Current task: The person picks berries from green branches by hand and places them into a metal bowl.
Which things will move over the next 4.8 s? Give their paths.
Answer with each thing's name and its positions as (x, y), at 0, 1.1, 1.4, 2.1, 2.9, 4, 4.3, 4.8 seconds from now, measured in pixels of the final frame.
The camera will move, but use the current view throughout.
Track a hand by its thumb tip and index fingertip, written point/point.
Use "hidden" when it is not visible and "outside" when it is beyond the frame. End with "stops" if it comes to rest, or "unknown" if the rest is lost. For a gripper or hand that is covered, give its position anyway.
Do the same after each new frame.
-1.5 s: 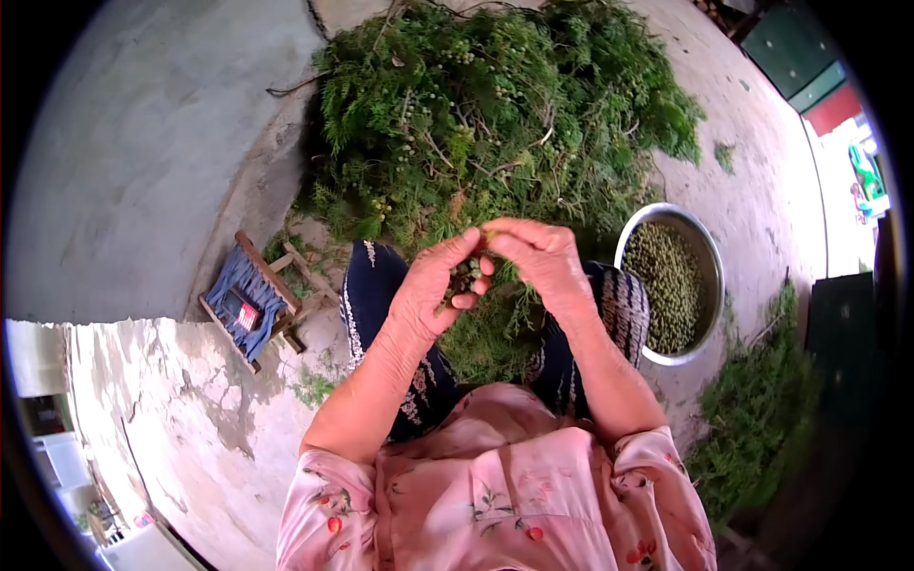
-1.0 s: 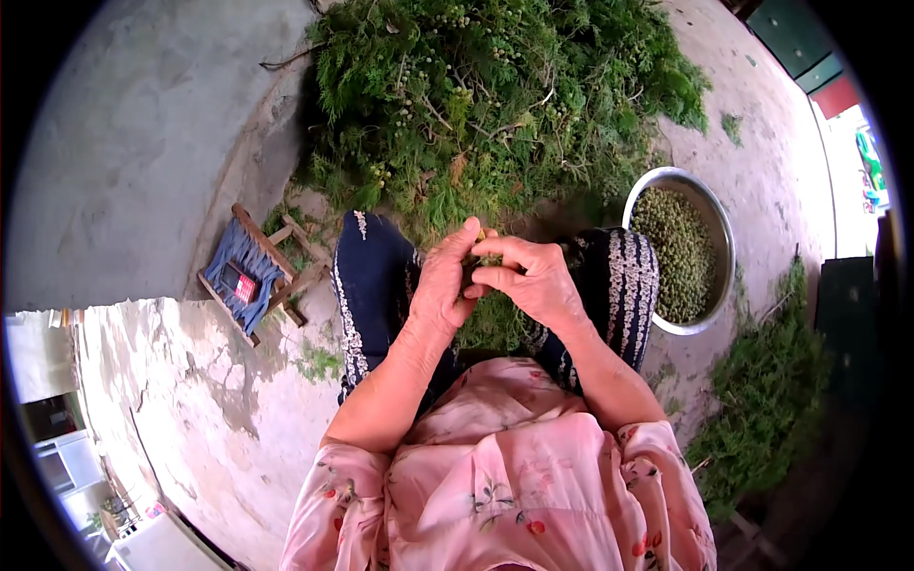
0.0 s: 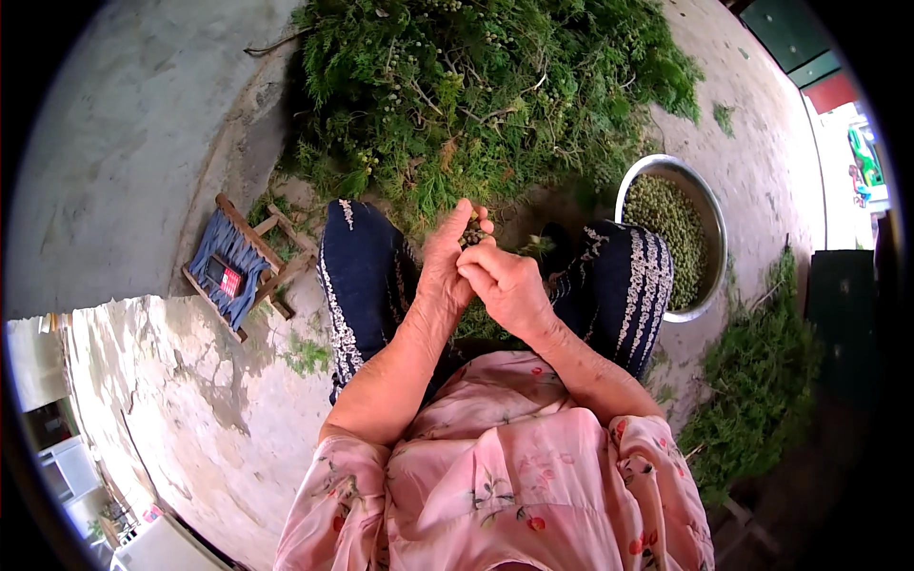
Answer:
handful of green berries: (471, 234) (469, 238) (468, 220) (702, 203) hidden hidden hidden hidden
green cypress sprig: (481, 317) (481, 317) (481, 317) (506, 303) (541, 286) (506, 270) (511, 270) (503, 277)
left hand: (462, 203)/(476, 211) (468, 204)/(474, 213) (474, 185)/(477, 195) (726, 165)/(698, 180) (544, 266)/(560, 254) (513, 250)/(509, 234) (527, 250)/(525, 233) (509, 238)/(512, 238)
right hand: (467, 268)/(470, 262) (474, 250)/(476, 254) (515, 239)/(502, 251) (545, 239)/(534, 234) (598, 224)/(590, 226) (549, 223)/(544, 212) (537, 233)/(534, 233) (539, 224)/(526, 237)

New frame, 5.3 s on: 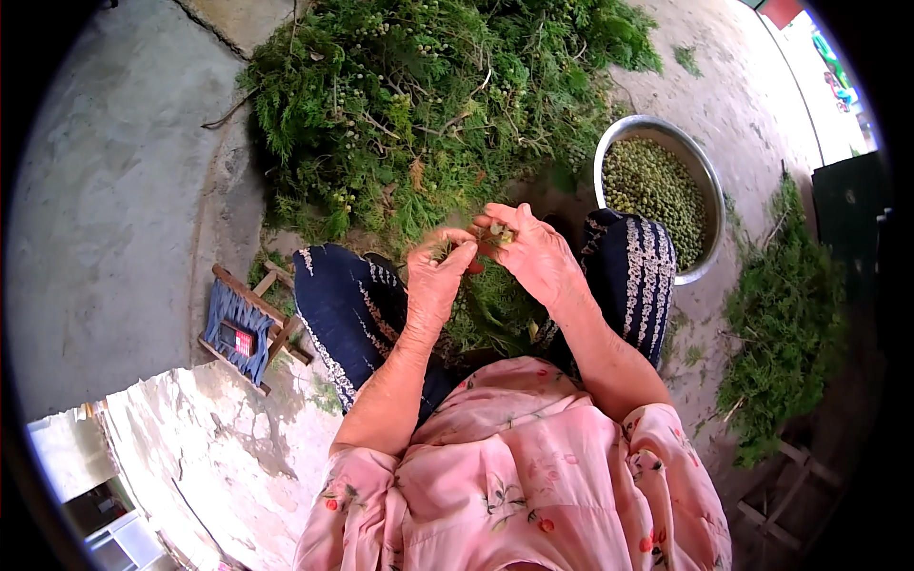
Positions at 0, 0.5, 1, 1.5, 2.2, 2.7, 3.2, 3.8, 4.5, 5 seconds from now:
green cypress sprig: (478, 285) (470, 276) (480, 294) (482, 205) (486, 233) (465, 264) (479, 275) (484, 228) (485, 246) (479, 246)
handful of green berries: (498, 234) (520, 232) (519, 245) (518, 259) hidden hidden (548, 237) hidden hidden (492, 269)
left hand: (473, 246)/(475, 244) (445, 228)/(450, 227) (462, 245)/(467, 238) (425, 231)/(424, 218) (456, 248)/(454, 228) (461, 242)/(466, 247) (467, 249)/(471, 252) (472, 262)/(463, 252) (473, 247)/(463, 246) (458, 242)/(454, 242)
right hand: (525, 209)/(493, 209) (527, 209)/(512, 202) (466, 254)/(469, 242) (509, 231)/(503, 244) (485, 247)/(487, 257) (493, 249)/(490, 244) (542, 208)/(536, 210) (467, 272)/(473, 280) (496, 235)/(495, 249) (492, 240)/(485, 253)

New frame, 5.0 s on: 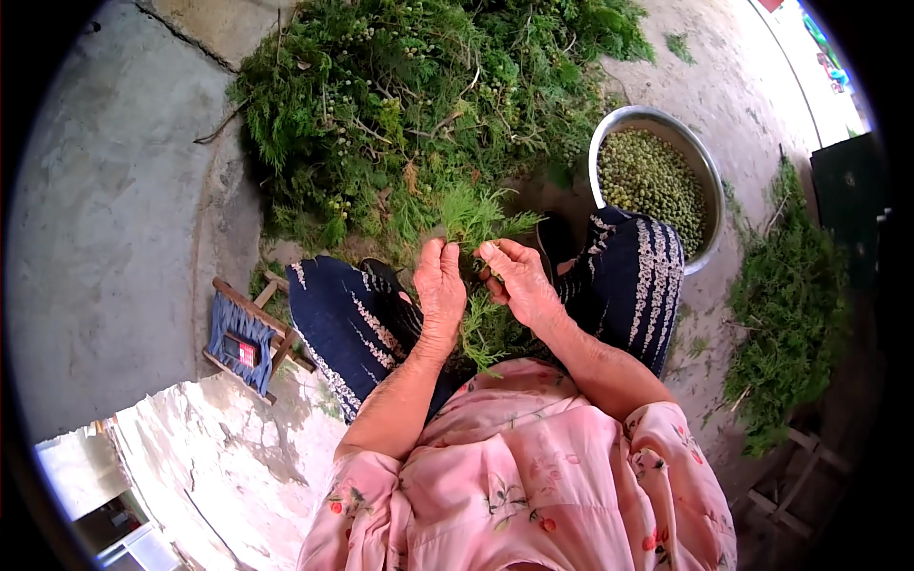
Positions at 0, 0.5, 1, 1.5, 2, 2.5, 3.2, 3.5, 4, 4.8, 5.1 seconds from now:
green cypress sprig: (474, 250) (484, 267) (463, 260) (470, 266) (469, 269) (474, 278) (462, 260) (458, 250) (445, 242) (766, 262) hidden
handful of green berries: (488, 273) (527, 250) (510, 252) (513, 254) (515, 256) (568, 231) (629, 202) hidden hidden hidden hidden
left hand: (453, 246)/(449, 246) (472, 251)/(453, 275) (447, 239)/(446, 256) (469, 257)/(464, 246) (477, 259)/(453, 267) (479, 263)/(463, 278) (423, 230)/(434, 234) (419, 231)/(447, 232) (437, 242)/(437, 233) (322, 245)/(335, 238) (281, 275)/(295, 256)
right hand: (487, 244)/(480, 257) (528, 220)/(517, 223) (517, 223)/(501, 221) (482, 250)/(478, 247) (515, 230)/(509, 230) (480, 254)/(489, 243) (641, 177)/(630, 179) (719, 183)/(704, 188) (476, 289)/(463, 246) (765, 238)/(759, 227) (691, 188)/(687, 176)

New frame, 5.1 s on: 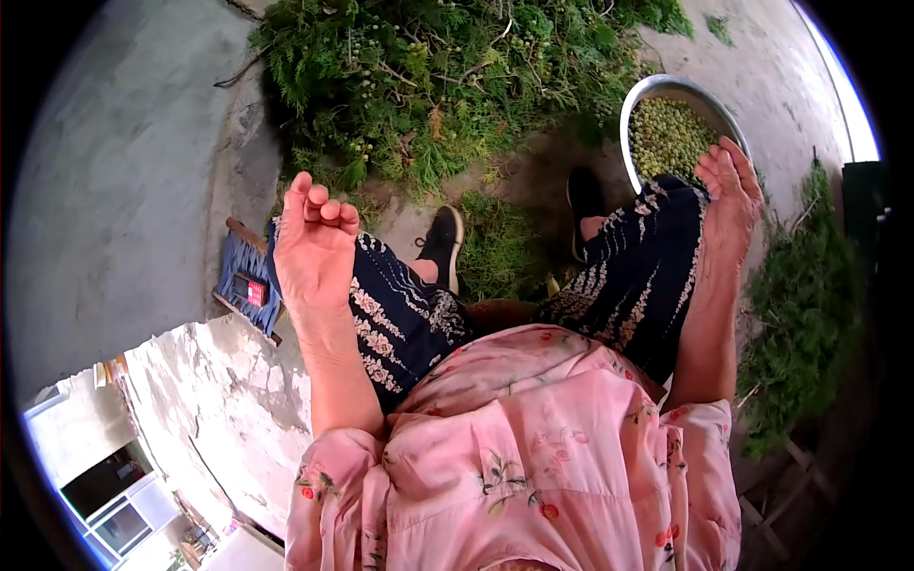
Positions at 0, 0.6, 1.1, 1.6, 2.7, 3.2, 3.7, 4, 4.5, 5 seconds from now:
left hand: (287, 197)/(303, 179) (380, 206)/(398, 194) (330, 217)/(344, 192) (326, 228)/(342, 207) (307, 72)/(317, 68) (297, 73)/(314, 68) (316, 61)/(336, 60) (323, 61)/(341, 60) (334, 55)/(348, 55) (336, 56)/(350, 57)
right hand: (725, 151)/(721, 141) (674, 136)/(670, 125) (651, 116)/(641, 96) (636, 131)/(629, 123) (521, 178)/(517, 174) (480, 147)/(473, 124) (453, 160)/(450, 140) (487, 200)/(481, 182) (506, 181)/(504, 161) (499, 173)/(496, 156)

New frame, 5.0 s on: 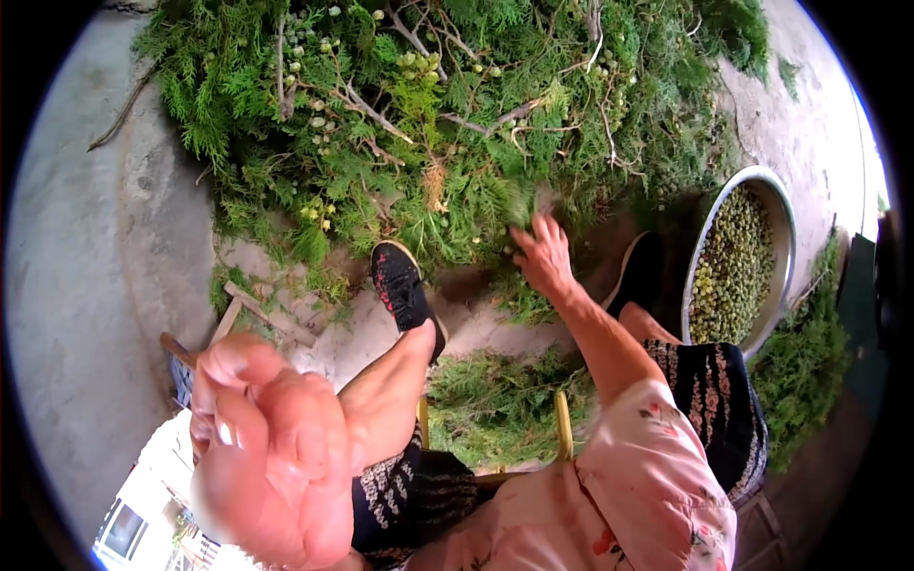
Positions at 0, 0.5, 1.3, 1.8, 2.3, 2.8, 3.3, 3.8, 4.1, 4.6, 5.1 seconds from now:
cypress sprig with berries: (523, 278) (523, 278) (523, 278) (523, 278) (523, 278) (529, 270) (538, 275) (532, 261) (535, 255) (594, 253) (561, 314)
left hand: (216, 387)/(257, 339) (231, 391)/(270, 346) (264, 410)/(302, 362) (240, 397)/(280, 353) (186, 386)/(218, 343) (199, 364)/(235, 307) (280, 352)/(316, 269) (297, 345)/(345, 272) (330, 339)/(384, 268) (518, 352)/(531, 333) (570, 423)/(544, 332)
right hand: (517, 251)/(516, 225) (540, 235)/(543, 210) (551, 183)/(562, 156) (475, 220)/(474, 186) (451, 245)/(446, 218) (533, 284)/(539, 264) (564, 273)/(569, 257) (550, 295)/(575, 236) (555, 268)/(572, 238) (601, 258)/(605, 243) (558, 470)/(554, 442)

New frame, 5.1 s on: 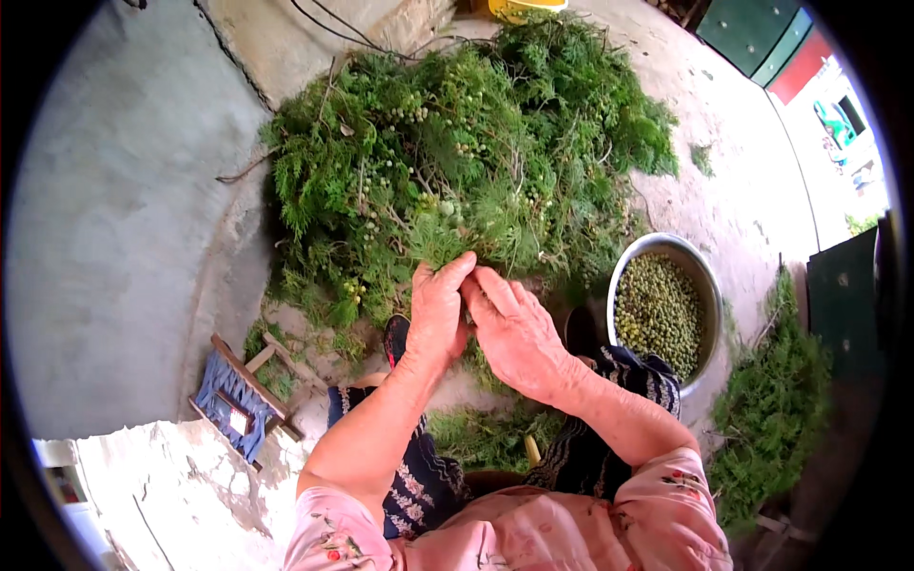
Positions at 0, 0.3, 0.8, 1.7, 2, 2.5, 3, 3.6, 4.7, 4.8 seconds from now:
cypress sprig with berries: (468, 236) (477, 258) (490, 269) (492, 274) (493, 277) (487, 284) (492, 287) (477, 259) (481, 262) (480, 266)
handful of green berries: hidden hidden (513, 241) (532, 252) (552, 239) (570, 241) (570, 248) (570, 256) (539, 273) (533, 273)
left hand: (472, 253)/(467, 249) (473, 254)/(456, 239) (496, 266)/(493, 252) (509, 266)/(507, 258) (513, 278)/(515, 264) (502, 283)/(490, 262) (507, 301)/(510, 290) (477, 241)/(474, 235) (506, 273)/(504, 269) (511, 274)/(506, 269)
right hand: (489, 327)/(476, 282) (563, 243)/(563, 230) (524, 248)/(518, 237) (532, 252)/(522, 249) (550, 237)/(537, 234) (573, 214)/(558, 222) (514, 299)/(507, 259) (563, 226)/(552, 222) (539, 243)/(519, 248) (526, 253)/(514, 255)

